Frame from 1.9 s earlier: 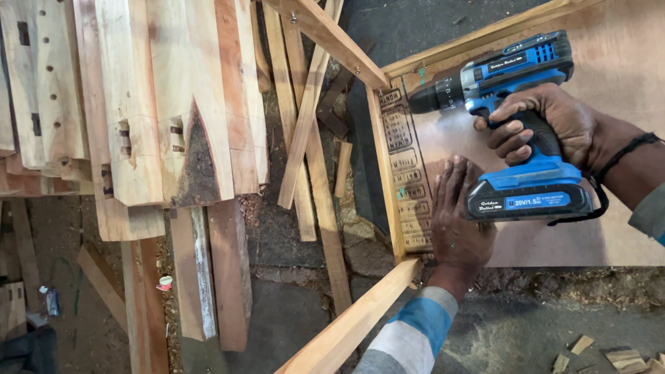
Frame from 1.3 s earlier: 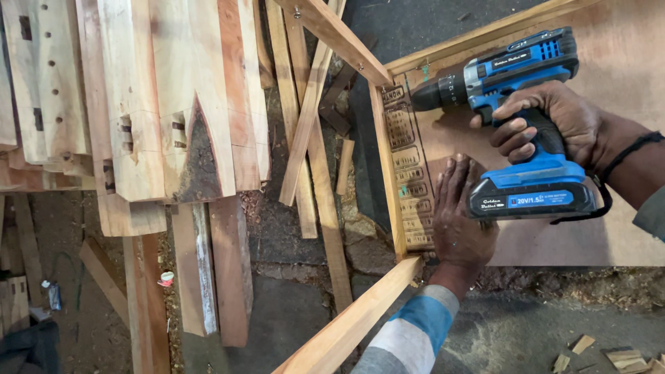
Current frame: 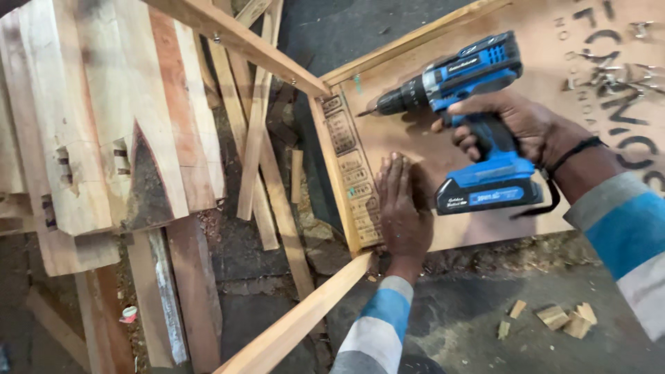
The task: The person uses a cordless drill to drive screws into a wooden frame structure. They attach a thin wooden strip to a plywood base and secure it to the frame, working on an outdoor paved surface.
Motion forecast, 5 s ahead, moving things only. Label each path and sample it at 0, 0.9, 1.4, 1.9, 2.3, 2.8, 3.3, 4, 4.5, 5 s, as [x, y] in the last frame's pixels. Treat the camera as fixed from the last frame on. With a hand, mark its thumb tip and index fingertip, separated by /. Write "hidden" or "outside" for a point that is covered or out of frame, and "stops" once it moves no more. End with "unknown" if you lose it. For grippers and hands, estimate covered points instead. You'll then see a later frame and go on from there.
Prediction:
blue and black cordless drill: [478, 116] [464, 121] [482, 138] [467, 137] [470, 133] [468, 132] [462, 154] [448, 156] stops
small metal screw: hidden hidden hidden [355, 118] [352, 116] [353, 115] [349, 139] [341, 142] stops
left hand: [418, 192]/[405, 159] [573, 76]/[571, 72] [469, 71]/[469, 75] [352, 114]/[353, 116] [346, 109]/[353, 115] [351, 117]/[359, 119] [395, 200]/[375, 174] [399, 202]/[373, 172] [398, 204]/[373, 172] [406, 202]/[378, 169]
right hand: [456, 110]/[442, 127] [434, 127]/[449, 139] [446, 127]/[454, 138] [443, 129]/[448, 140] [440, 126]/[449, 140] [441, 124]/[450, 139] [439, 158]/[443, 155] [423, 161]/[429, 158] [421, 161]/[430, 159] [422, 161]/[423, 162]

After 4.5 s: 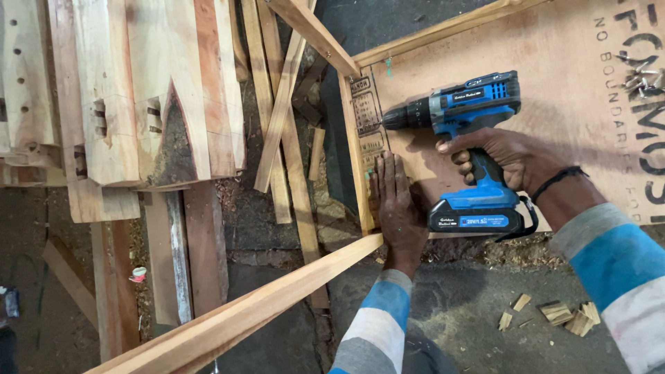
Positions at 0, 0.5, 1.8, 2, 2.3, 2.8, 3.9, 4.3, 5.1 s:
blue and black cordless drill: [470, 145] [469, 148] [470, 146] [469, 145] [467, 142] [472, 148] [540, 175] [550, 163] [551, 163]
left hand: [415, 188]/[393, 154] [423, 187]/[399, 152] [438, 196]/[414, 151] [436, 193]/[415, 149] [429, 190]/[413, 149] [432, 188]/[418, 151] [640, 41]/[635, 34] [401, 100]/[399, 104] [414, 102]/[417, 111]
right hand: [442, 148]/[451, 148] [443, 148]/[444, 150] [451, 150]/[447, 149] [450, 148]/[446, 148] [451, 145]/[433, 147] [454, 145]/[441, 148] [529, 155]/[514, 166] [563, 150]/[509, 147] [568, 145]/[508, 148]

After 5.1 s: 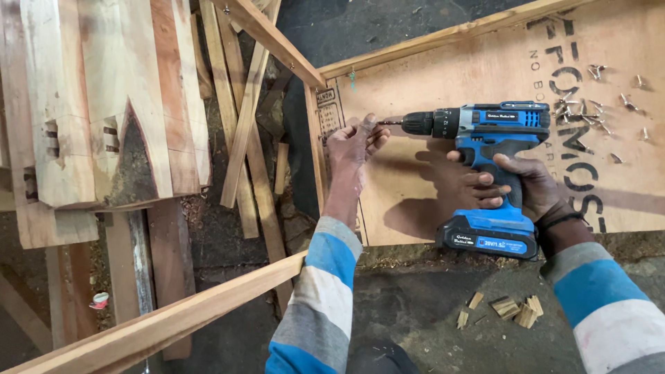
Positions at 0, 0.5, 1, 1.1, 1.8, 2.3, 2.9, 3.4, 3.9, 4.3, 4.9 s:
blue and black cordless drill: [490, 169] [491, 172] [430, 186] [427, 186] [428, 186] [429, 185] [428, 184] [422, 185] [422, 180] stops
small metal screw: [376, 123] [366, 127] [328, 149] [330, 151] [331, 159] [331, 158] [331, 159] [329, 159] hidden hidden hidden
left hand: [371, 116]/[374, 124] [382, 172]/[366, 160] [405, 225]/[366, 184] [403, 226]/[366, 186] stops
right hand: [502, 153]/[455, 157] [504, 158]/[459, 160] [422, 179]/[400, 179] [419, 183]/[399, 180] [420, 185]/[399, 185] [420, 186]/[402, 186] [416, 187]/[405, 184] [411, 188]/[400, 186] [414, 175]/[391, 182] stops

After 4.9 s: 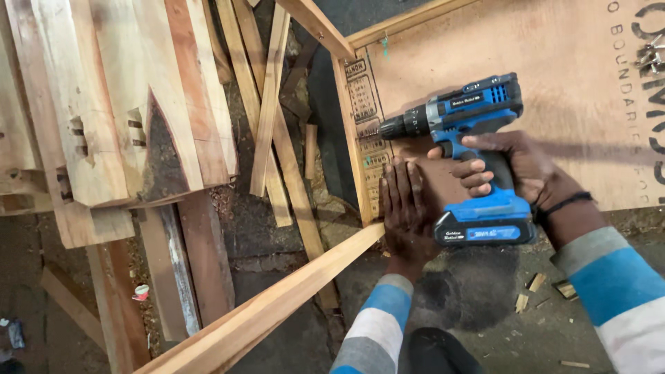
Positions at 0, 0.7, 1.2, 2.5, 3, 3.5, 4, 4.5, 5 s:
blue and black cordless drill: [475, 151] [474, 153] [475, 152] [497, 153] [541, 155] [542, 155] [541, 157] stops
left hand: [448, 205]/[408, 163] [449, 205]/[407, 163] [445, 205]/[406, 163] [443, 202]/[409, 164] [369, 144]/[362, 136] [354, 126]/[352, 132] [360, 134]/[356, 139] [362, 132]/[359, 120] [356, 136]/[359, 127]
right hand: [467, 145]/[436, 157] [460, 132]/[445, 149] [461, 132]/[446, 137] [486, 124]/[470, 140] [533, 128]/[518, 137] [535, 129]/[520, 136] [536, 126]/[519, 133] stops

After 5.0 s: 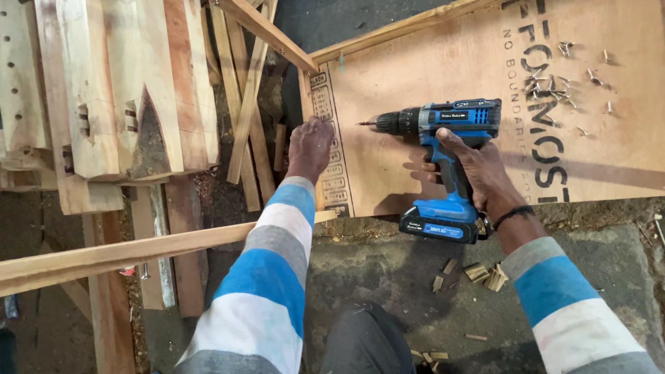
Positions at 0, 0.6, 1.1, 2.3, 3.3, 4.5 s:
blue and black cordless drill: [447, 162] [443, 164] [404, 160] [405, 156] [404, 151] [419, 146]
left hand: [320, 137]/[323, 129] [352, 147]/[342, 137] [358, 165]/[341, 145] [368, 161]/[350, 145] stops
right hand: [440, 134]/[440, 139] [440, 136]/[446, 139] [397, 133]/[400, 136] [397, 130]/[400, 135] [395, 126]/[396, 131] [414, 117]/[404, 129]

